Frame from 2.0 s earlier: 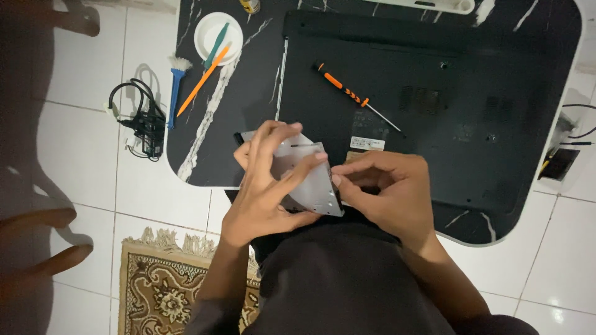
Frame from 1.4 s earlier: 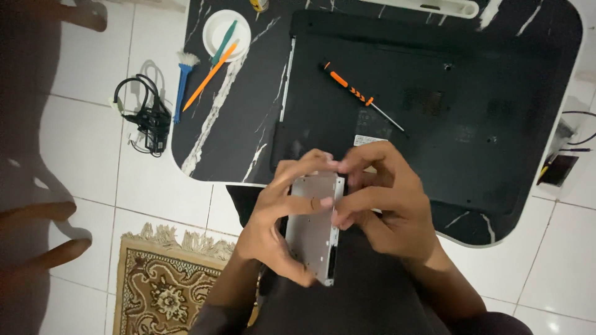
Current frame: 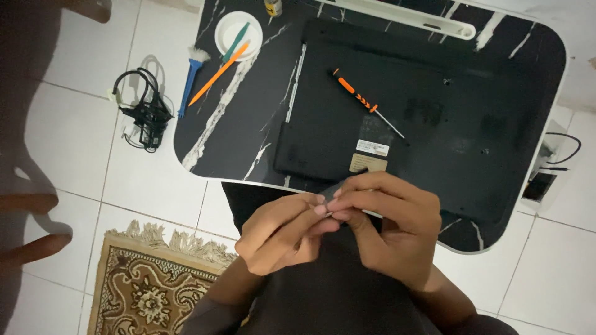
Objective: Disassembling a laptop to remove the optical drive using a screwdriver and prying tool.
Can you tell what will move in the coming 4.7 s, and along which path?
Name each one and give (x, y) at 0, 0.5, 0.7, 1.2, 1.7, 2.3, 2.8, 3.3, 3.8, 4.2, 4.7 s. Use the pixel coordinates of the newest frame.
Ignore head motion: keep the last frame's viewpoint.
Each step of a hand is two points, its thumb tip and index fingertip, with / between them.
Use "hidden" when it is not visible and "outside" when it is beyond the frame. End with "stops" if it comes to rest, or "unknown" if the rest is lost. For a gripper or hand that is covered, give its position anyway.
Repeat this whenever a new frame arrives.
silver optical drive: (329, 200) (330, 202) (333, 200) (332, 197) (335, 204) (299, 166) (324, 153) (323, 150) (325, 151) (324, 151) (317, 152)
orange and black screwdriver: (362, 100) (362, 100) (362, 100) (362, 100) (362, 100) (362, 99) (465, 129) (455, 137) (452, 137) (499, 152) (419, 162)
left hand: (332, 213)/(322, 207) (312, 202)/(321, 207) (323, 207)/(324, 208) (309, 194)/(321, 203) (320, 207)/(324, 210) (270, 174)/(275, 180) (296, 165)/(305, 168) (300, 158)/(306, 160) (307, 163)/(308, 163) stops
right hand: (333, 200)/(330, 206) (349, 200)/(343, 187) (355, 197)/(348, 185) (355, 193)/(347, 184) (352, 199)/(348, 192) (375, 121)/(385, 115) (416, 129)/(440, 122) (416, 134)/(434, 134) (416, 135)/(433, 133) (455, 147)/(475, 150) (371, 153)/(410, 151)

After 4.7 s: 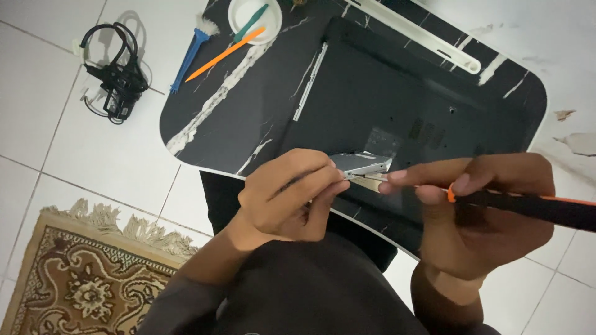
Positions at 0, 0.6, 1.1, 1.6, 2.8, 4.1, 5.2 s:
orange and black screwdriver: (494, 200) (484, 210) (481, 219) (477, 228) (479, 224) (451, 191) (447, 226)
left hand: (342, 177)/(342, 175) (341, 177)/(341, 175) (341, 178)/(342, 176) (347, 179)/(342, 178) (345, 179)/(335, 190) (344, 174)/(334, 182) (351, 191)/(331, 198)
right hand: (421, 177)/(463, 182) (409, 176)/(449, 186) (407, 179)/(440, 197) (405, 186)/(437, 204) (407, 180)/(438, 204) (352, 166)/(409, 202) (354, 237)/(436, 187)

